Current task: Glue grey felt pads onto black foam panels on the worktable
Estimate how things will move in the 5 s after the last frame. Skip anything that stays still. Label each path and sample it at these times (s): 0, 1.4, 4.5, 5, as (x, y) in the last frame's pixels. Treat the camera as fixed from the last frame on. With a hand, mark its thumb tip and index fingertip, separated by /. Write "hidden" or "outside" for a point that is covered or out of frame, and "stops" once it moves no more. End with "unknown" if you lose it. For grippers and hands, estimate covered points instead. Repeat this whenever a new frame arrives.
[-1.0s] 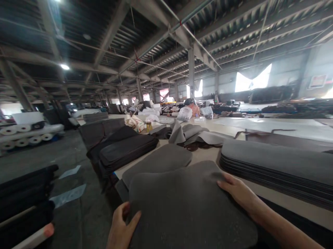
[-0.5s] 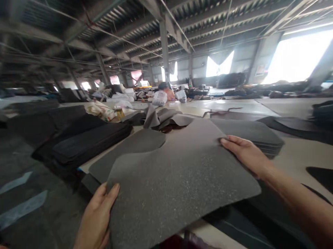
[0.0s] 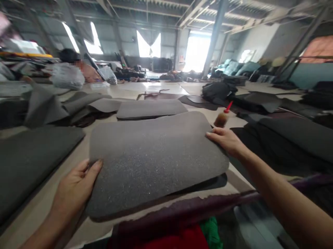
grey speckled felt pad: (156, 160) (157, 170) (174, 161) (179, 166)
right hand: (206, 134)/(209, 139) (205, 150)/(209, 155) unknown

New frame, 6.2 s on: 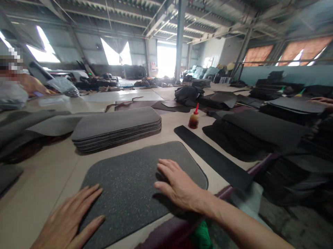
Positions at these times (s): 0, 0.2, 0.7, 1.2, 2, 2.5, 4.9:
grey speckled felt pad: (140, 185) (140, 185) (137, 182) (139, 177) (140, 177) (133, 184) (148, 178)
left hand: (99, 217)/(101, 191) (100, 203)/(104, 191) (203, 188)/(200, 185) (197, 183)/(199, 186) (195, 171)/(192, 174) (188, 170)/(186, 174) (82, 212)/(76, 199)
right hand: (156, 183)/(157, 166) (207, 156)/(205, 157) (214, 168)/(211, 168) (214, 168)/(211, 169) (210, 157)/(205, 169) (182, 155)/(184, 157) (194, 155)/(196, 156)

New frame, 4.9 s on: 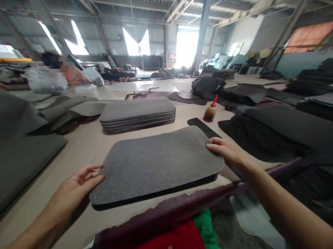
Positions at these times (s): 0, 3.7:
grey speckled felt pad: (159, 160) (147, 169)
left hand: (108, 175)/(103, 166) (146, 160)/(147, 154)

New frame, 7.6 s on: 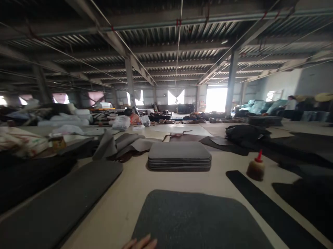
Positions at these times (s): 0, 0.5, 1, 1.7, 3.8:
grey speckled felt pad: (195, 225) (197, 216) (177, 126) (178, 148) (180, 150)
black foam panel: hidden hidden (178, 148) (178, 160) hidden

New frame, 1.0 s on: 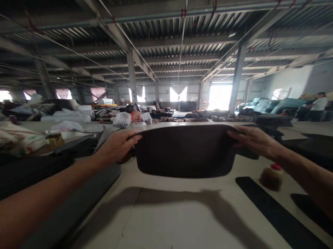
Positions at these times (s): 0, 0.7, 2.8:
grey speckled felt pad: (185, 127) (182, 151) (185, 152)
black foam panel: (185, 154) (182, 163) hidden
left hand: (141, 137)/(143, 139) (153, 157)/(158, 156) (145, 236)/(149, 221)
right hand: (226, 132)/(222, 134) (216, 159)/(206, 155) unknown

